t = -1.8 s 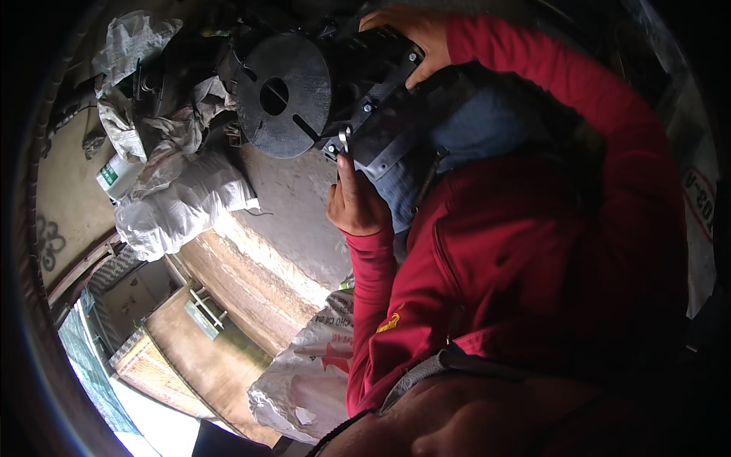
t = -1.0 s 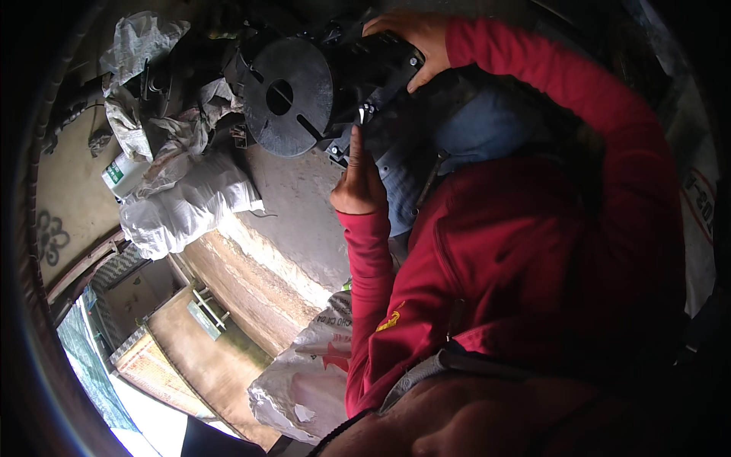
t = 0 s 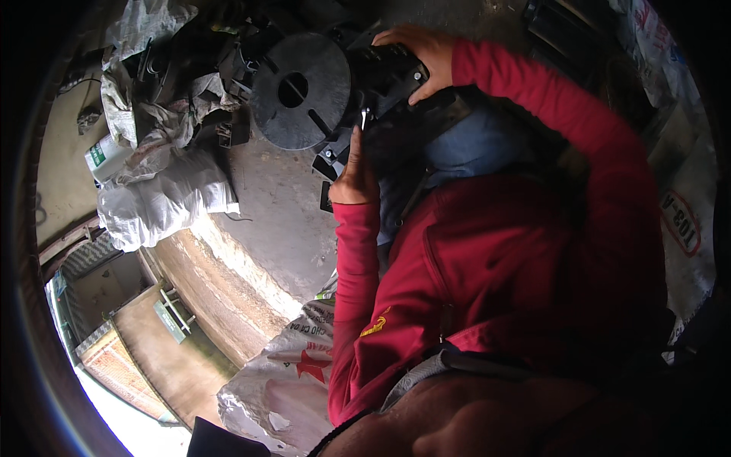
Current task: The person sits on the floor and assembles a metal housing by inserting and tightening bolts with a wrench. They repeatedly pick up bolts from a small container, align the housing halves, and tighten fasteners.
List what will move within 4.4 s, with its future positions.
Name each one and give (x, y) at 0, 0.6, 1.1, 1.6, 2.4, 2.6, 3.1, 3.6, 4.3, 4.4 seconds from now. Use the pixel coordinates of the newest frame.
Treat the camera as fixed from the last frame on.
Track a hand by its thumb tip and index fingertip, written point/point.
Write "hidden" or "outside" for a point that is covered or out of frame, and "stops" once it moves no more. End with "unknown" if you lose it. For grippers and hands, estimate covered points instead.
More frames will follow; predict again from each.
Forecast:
black metal housing with round flange: (352, 94) (383, 92) (411, 76) (404, 94) (362, 103) (354, 111) (352, 110) (337, 143) (338, 148) (341, 149)
silver combination wrench: (363, 122) (421, 185) (421, 185) (421, 185) (421, 185) (421, 185) (421, 185) (421, 185) hidden hidden
cordless drill: hidden (351, 222) (351, 222) (357, 224) (290, 256) (260, 267) (345, 215) (367, 188) (392, 176) (392, 180)
left hand: (360, 165)/(354, 132) (385, 189)/(383, 174) (380, 232)/(371, 239) (386, 210)/(383, 213) (311, 248)/(311, 240) (292, 269)/(285, 255) (358, 256)/(329, 216) (363, 242)/(344, 204) (372, 228)/(368, 190) (368, 227)/(369, 196)
right hand: (414, 94)/(373, 43) (451, 63)/(440, 85) (494, 64)/(468, 75) (462, 56)/(459, 82) (433, 60)/(425, 87) (430, 67)/(425, 90) (423, 104)/(409, 124) (406, 138)/(391, 155) (411, 143)/(391, 162) (411, 142)/(391, 160)

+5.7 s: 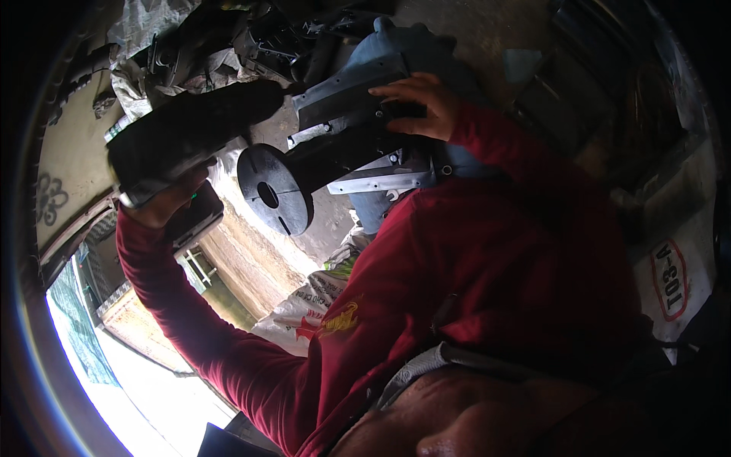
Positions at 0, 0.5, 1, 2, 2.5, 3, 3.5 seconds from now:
black metal housing with round flange: (343, 143) (337, 148) (377, 94) (338, 177) (324, 172) (325, 174) (299, 167)
cordless drill: (188, 135) (297, 128) (323, 155) (221, 204) (248, 199) (254, 199) (245, 185)
left hand: (198, 182)/(197, 153) (292, 168)/(318, 122) (303, 173)/(337, 106) (228, 225)/(222, 198) (251, 216)/(248, 183) (256, 215)/(253, 183) (257, 207)/(244, 180)
right hand: (393, 127)/(374, 99) (402, 122)/(380, 107) (401, 124)/(379, 112) (288, 159)/(290, 156) (298, 149)/(302, 149) (300, 146)/(302, 149) (356, 122)/(302, 123)

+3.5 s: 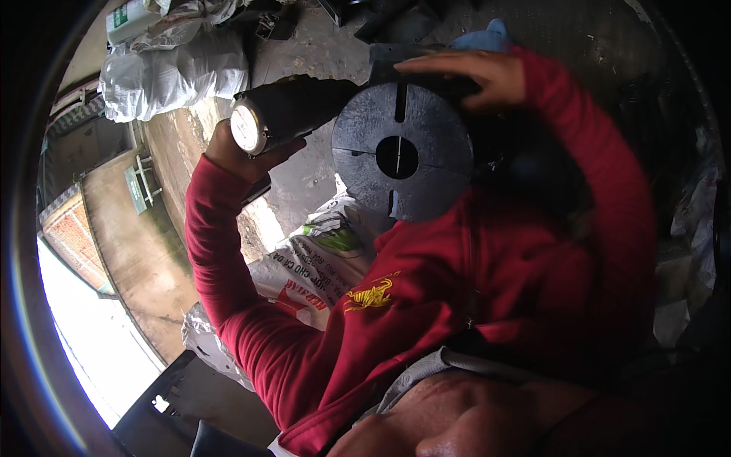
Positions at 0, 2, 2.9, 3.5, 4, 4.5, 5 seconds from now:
black metal housing with round flange: (417, 131) (455, 112) (446, 123) (446, 123) (441, 126) (411, 102) (465, 102)
cordless drill: (286, 111) (361, 137) (354, 158) (385, 177) (391, 172) (388, 167) (372, 167)
left hand: (290, 145)/(287, 104) (357, 185)/(347, 159) (318, 173)/(349, 157) (362, 167)/(362, 172) (368, 163)/(338, 172) (361, 138)/(358, 138) (377, 162)/(341, 175)
right hand: (460, 105)/(397, 71) (429, 124)/(402, 132) (482, 173)/(476, 169) (477, 190)/(470, 178) (522, 124)/(528, 67) (498, 124)/(479, 120) (513, 155)/(489, 143)

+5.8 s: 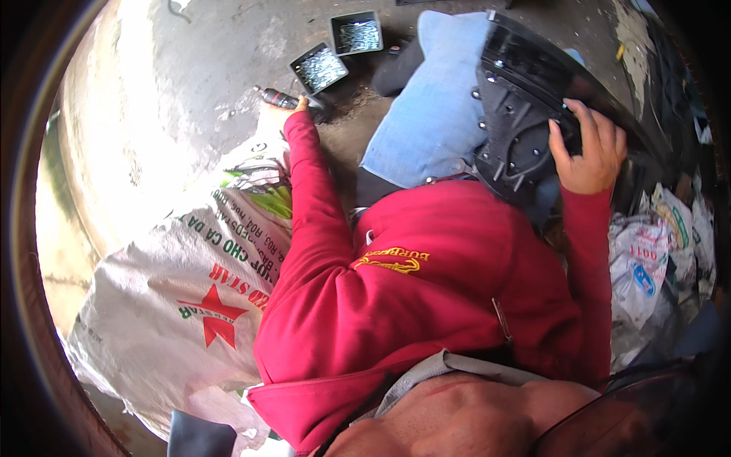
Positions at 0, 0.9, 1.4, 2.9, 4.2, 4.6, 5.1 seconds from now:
black metal housing with round flange: (543, 114) (545, 109) (543, 105) (527, 103) (532, 112) (535, 113) (538, 109)
left hand: (305, 100)/(257, 105) (316, 77)/(310, 73) (325, 77)/(308, 76) (524, 116)/(536, 98) (511, 137)/(540, 123) (514, 130)/(546, 120) (512, 136)/(543, 123)
right hand: (558, 122)/(567, 102) (555, 132)/(579, 112) (553, 129)/(566, 107) (544, 148)/(575, 130) (534, 149)/(566, 127) (539, 150)/(574, 134) (538, 150)/(570, 136)

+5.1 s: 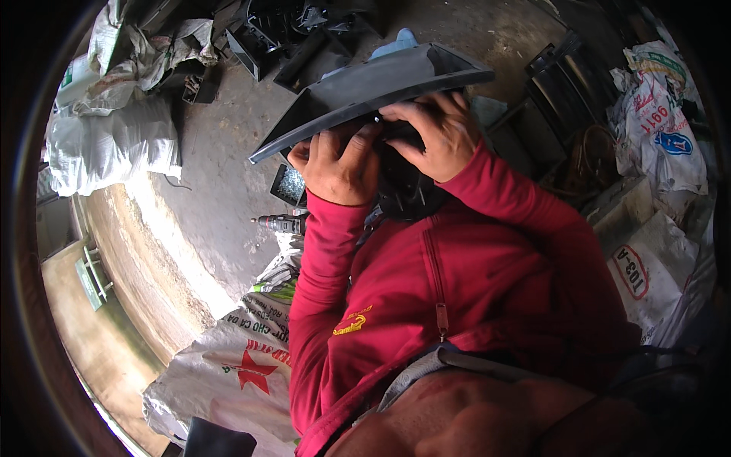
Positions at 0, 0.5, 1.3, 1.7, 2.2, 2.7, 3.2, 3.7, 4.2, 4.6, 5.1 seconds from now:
black metal housing with round flange: (377, 112) (380, 111) (379, 113) (381, 113) (379, 111) (377, 108) (375, 108) (374, 109) (373, 109) (374, 125) (368, 143)
left hand: (366, 149)/(369, 122) (363, 144)/(375, 116) (371, 145)/(370, 121) (375, 159)/(366, 123) (378, 161)/(366, 123) (370, 154)/(366, 123) (375, 156)/(361, 116) (370, 147)/(363, 116) (367, 146)/(362, 117) (344, 152)/(339, 131) (382, 217)/(368, 207)

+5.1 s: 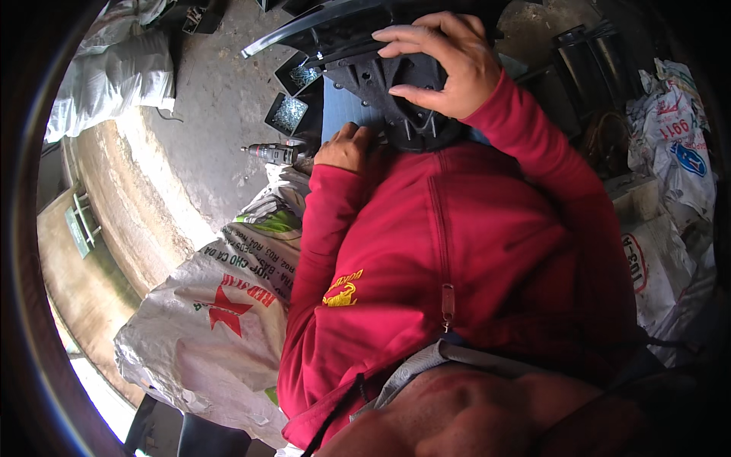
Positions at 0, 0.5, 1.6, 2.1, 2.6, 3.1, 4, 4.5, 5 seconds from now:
black metal housing with round flange: (383, 57) (385, 42) (398, 26) (401, 27) (398, 25) (392, 25) (394, 25) (392, 33) (390, 31)
silver combination wrench: hidden hidden (377, 56) (351, 67) (386, 76) (380, 72) (365, 71) (335, 126) (338, 62)
left hand: (383, 149)/(369, 137) (364, 173)/(361, 167) (389, 64)/(382, 37) (385, 82)/(388, 43) (386, 84)/(381, 35) (387, 80)/(377, 33) (367, 69)/(363, 38) (356, 137)/(346, 110) (321, 92)/(326, 79)
right hand: (407, 67)/(395, 22) (411, 73)/(401, 24) (433, 51)/(415, 24) (436, 55)/(424, 25) (427, 53)/(418, 23) (431, 55)/(417, 19) (433, 52)/(419, 23) (434, 54)/(419, 23) (424, 55)/(411, 18)

